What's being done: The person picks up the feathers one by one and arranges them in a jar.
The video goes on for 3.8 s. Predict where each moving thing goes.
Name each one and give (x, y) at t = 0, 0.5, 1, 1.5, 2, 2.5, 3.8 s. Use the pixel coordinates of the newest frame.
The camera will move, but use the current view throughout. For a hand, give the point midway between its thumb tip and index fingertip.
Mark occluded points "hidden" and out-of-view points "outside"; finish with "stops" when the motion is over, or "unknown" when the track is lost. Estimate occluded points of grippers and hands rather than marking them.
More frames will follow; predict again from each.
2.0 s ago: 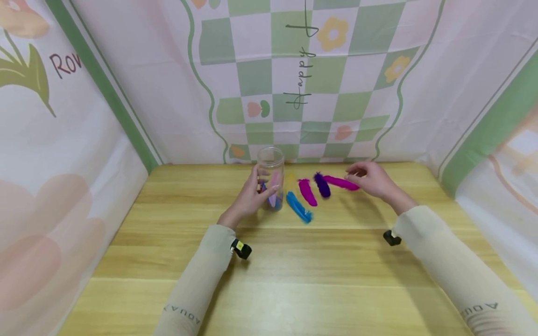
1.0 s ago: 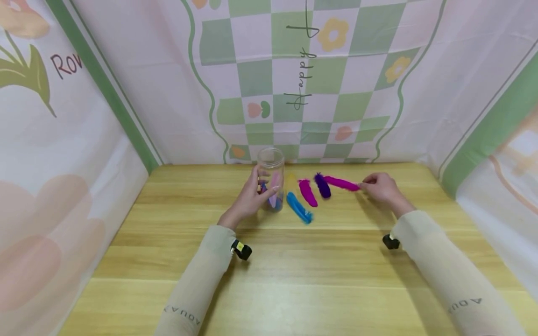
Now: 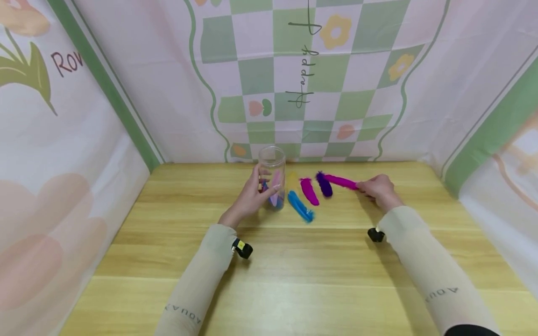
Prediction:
long magenta feather: (341, 182) (336, 181) (336, 180) (335, 179) (336, 175) (330, 170) (314, 148)
right hand: (368, 187) (363, 186) (362, 185) (364, 179) (364, 171) (358, 162) (344, 135)

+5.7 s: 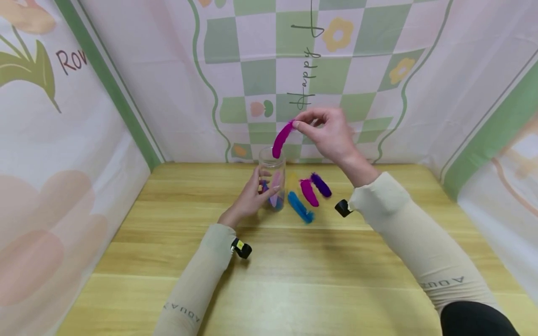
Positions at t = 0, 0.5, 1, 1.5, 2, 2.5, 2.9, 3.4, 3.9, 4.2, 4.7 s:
long magenta feather: (282, 137) (278, 148) (277, 155) (274, 162) (273, 169) (273, 171) (275, 172) (278, 184) stops
right hand: (304, 123) (297, 134) (295, 139) (289, 145) (286, 151) (285, 155) (286, 156) (285, 155) (291, 152) (300, 155) (311, 157)

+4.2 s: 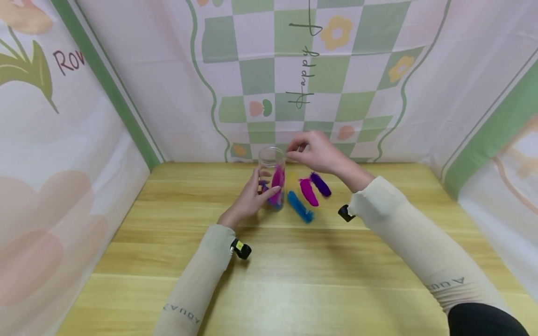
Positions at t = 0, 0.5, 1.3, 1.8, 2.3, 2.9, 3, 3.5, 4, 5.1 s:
right hand: (298, 155) (310, 156) (323, 158) (326, 162) (327, 168) (325, 174) (325, 173) (325, 175) (326, 178) (330, 177)

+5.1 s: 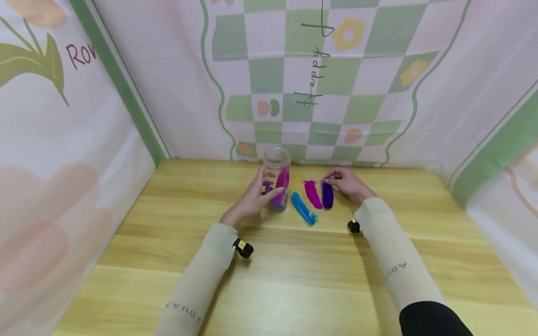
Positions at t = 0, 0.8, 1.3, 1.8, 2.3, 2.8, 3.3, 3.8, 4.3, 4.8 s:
dark purple feather: (328, 194) (334, 191) (331, 182) (327, 175) (326, 172) (321, 165) (317, 158) (315, 150) (312, 144) (309, 139)
right hand: (336, 180) (343, 174) (348, 163) (348, 157) (347, 154) (344, 146) (341, 139) (340, 131) (338, 125) (335, 120)

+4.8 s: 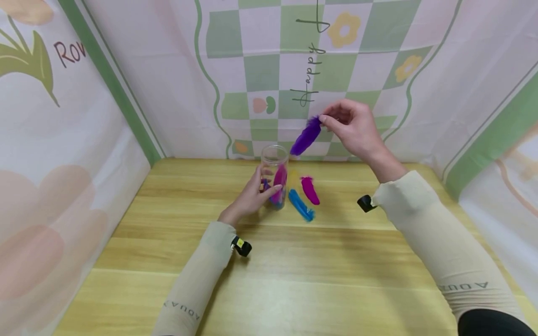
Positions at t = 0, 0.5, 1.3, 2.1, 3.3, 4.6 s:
dark purple feather: (306, 136) (297, 132) (282, 142) (275, 155) (274, 171) (273, 187)
right hand: (332, 117) (325, 114) (303, 127) (293, 141) (284, 150) (288, 153)

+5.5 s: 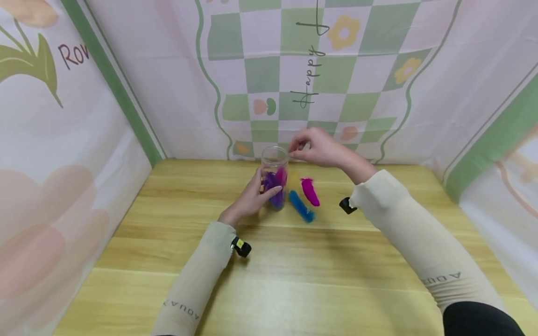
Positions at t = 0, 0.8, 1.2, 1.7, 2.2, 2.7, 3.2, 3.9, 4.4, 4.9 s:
right hand: (302, 155) (310, 161) (311, 162) (315, 164) (319, 168) (321, 170) (322, 171) (319, 175) (317, 179) (318, 181)

